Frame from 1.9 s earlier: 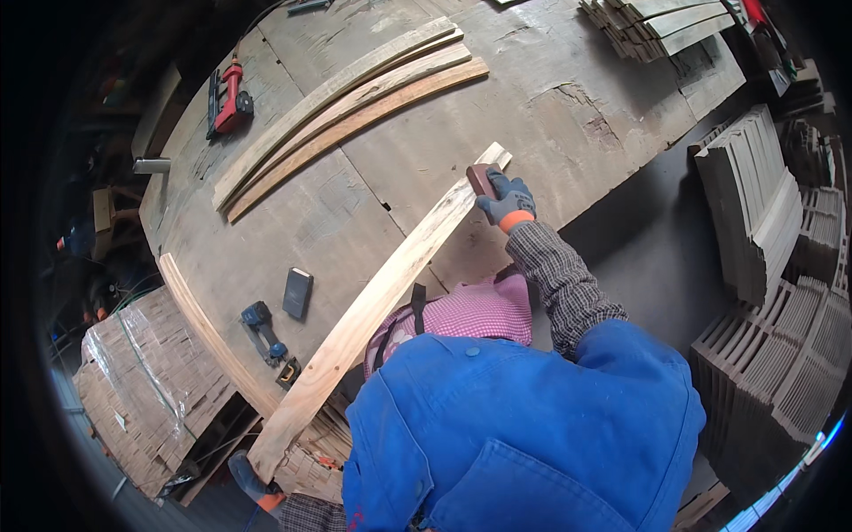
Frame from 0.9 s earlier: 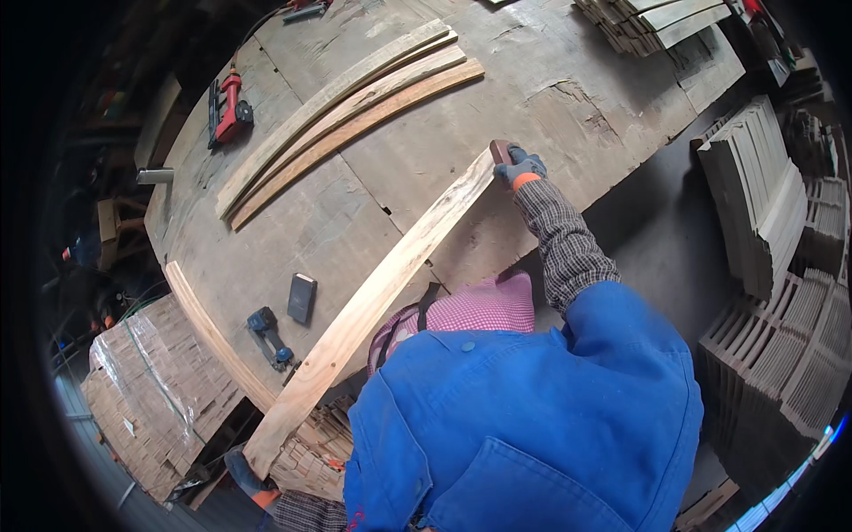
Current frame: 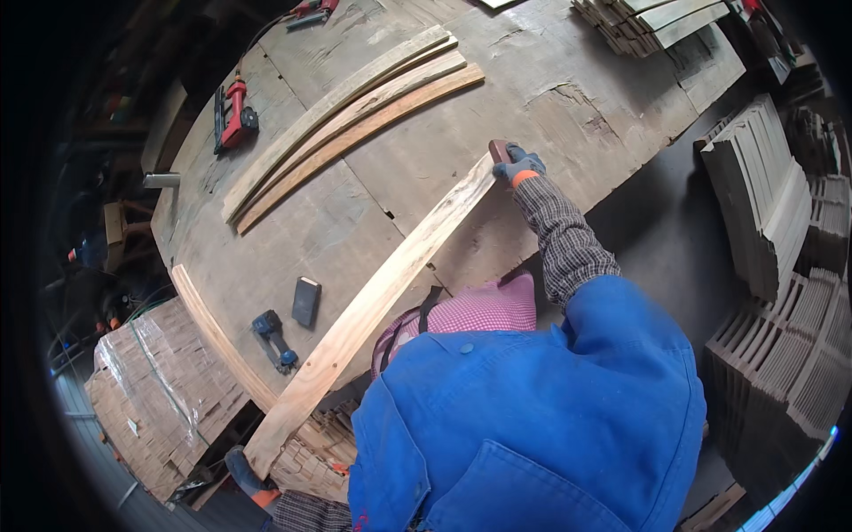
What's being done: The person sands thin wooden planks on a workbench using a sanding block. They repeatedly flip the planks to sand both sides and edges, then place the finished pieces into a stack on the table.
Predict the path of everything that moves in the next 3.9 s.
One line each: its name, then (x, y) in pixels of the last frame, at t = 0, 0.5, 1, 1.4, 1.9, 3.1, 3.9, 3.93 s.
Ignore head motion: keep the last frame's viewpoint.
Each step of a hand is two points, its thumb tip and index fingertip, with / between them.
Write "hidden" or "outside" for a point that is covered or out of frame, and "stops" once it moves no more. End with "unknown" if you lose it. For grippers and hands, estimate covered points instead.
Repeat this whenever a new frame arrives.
long pale wooden plank: (377, 294) (366, 291) (374, 267) (374, 270) (375, 267) (380, 263) (389, 242) (389, 241)
reddish-brown sanding block: (499, 154) (435, 220) (431, 213) (427, 218) (448, 198) (493, 150) (513, 110) (506, 115)
left hand: (237, 448)/(240, 444) (233, 432)/(236, 429) (247, 396)/(251, 393) (250, 396)/(254, 395) (251, 399)/(255, 398) (260, 400)/(267, 404) (265, 386)/(275, 393) (265, 387)/(274, 395)
right hand: (493, 174)/(509, 148) (438, 246)/(445, 205) (437, 238)/(446, 195) (431, 247)/(437, 203) (447, 225)/(458, 185) (480, 174)/(500, 141) (505, 130)/(520, 104) (500, 134)/(514, 106)

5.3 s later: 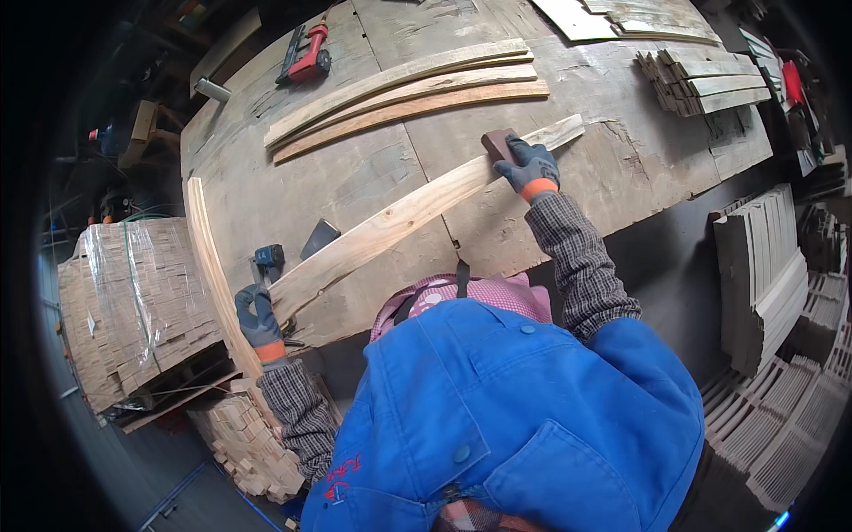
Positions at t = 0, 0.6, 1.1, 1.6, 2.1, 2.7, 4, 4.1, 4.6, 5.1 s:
long pale wooden plank: (417, 207) (410, 210) (414, 209) (416, 212) (427, 208) (436, 194) (445, 193) (447, 190) (436, 183) (448, 186)
reddish-brown sanding block: (501, 148) (448, 189) (424, 208) (441, 195) (524, 145) (333, 243) (538, 182) (556, 201) (507, 206) (386, 209)
left hand: (258, 291)/(258, 290) (266, 282)/(267, 285) (263, 278)/(264, 283) (267, 290)/(268, 294) (274, 285)/(276, 287) (289, 246)/(304, 242) (348, 280)/(322, 244) (342, 276)/(323, 243) (310, 238)/(324, 236) (302, 256)/(325, 249)
right hand: (498, 166)/(511, 137) (446, 216)/(460, 180) (428, 243)/(434, 200) (440, 227)/(449, 188) (515, 161)/(537, 140) (348, 279)/(337, 236) (530, 198)/(555, 182) (546, 214)/(571, 202) (498, 223)/(524, 192) (396, 240)/(396, 198)

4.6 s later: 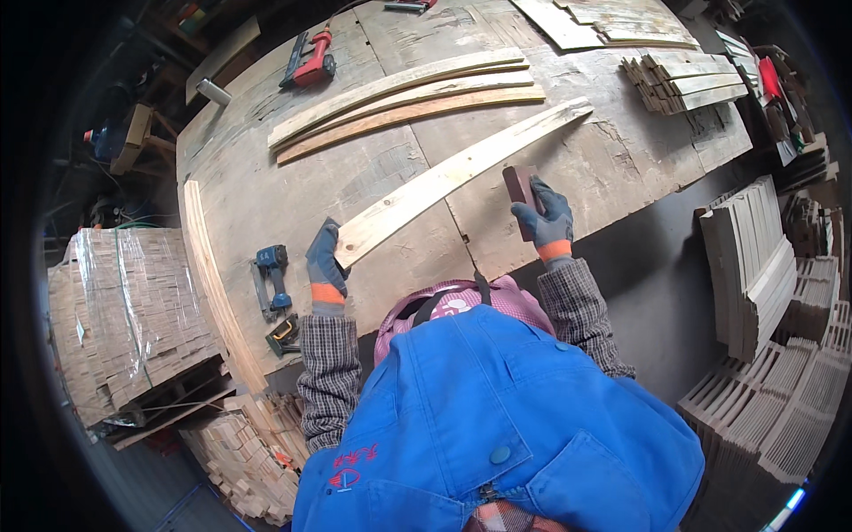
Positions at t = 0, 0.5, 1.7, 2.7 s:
long pale wooden plank: (453, 173) (465, 174) (402, 228) (411, 241)
reddish-brown sanding block: (520, 193) (407, 194) (409, 218) (441, 198)
left hand: (327, 226)/(340, 226) (318, 243)/(339, 240) (245, 326)/(255, 322) (253, 352)/(262, 352)
right hand: (513, 208)/(534, 180) (417, 224)/(417, 184) (403, 244)/(420, 205) (441, 218)/(447, 181)

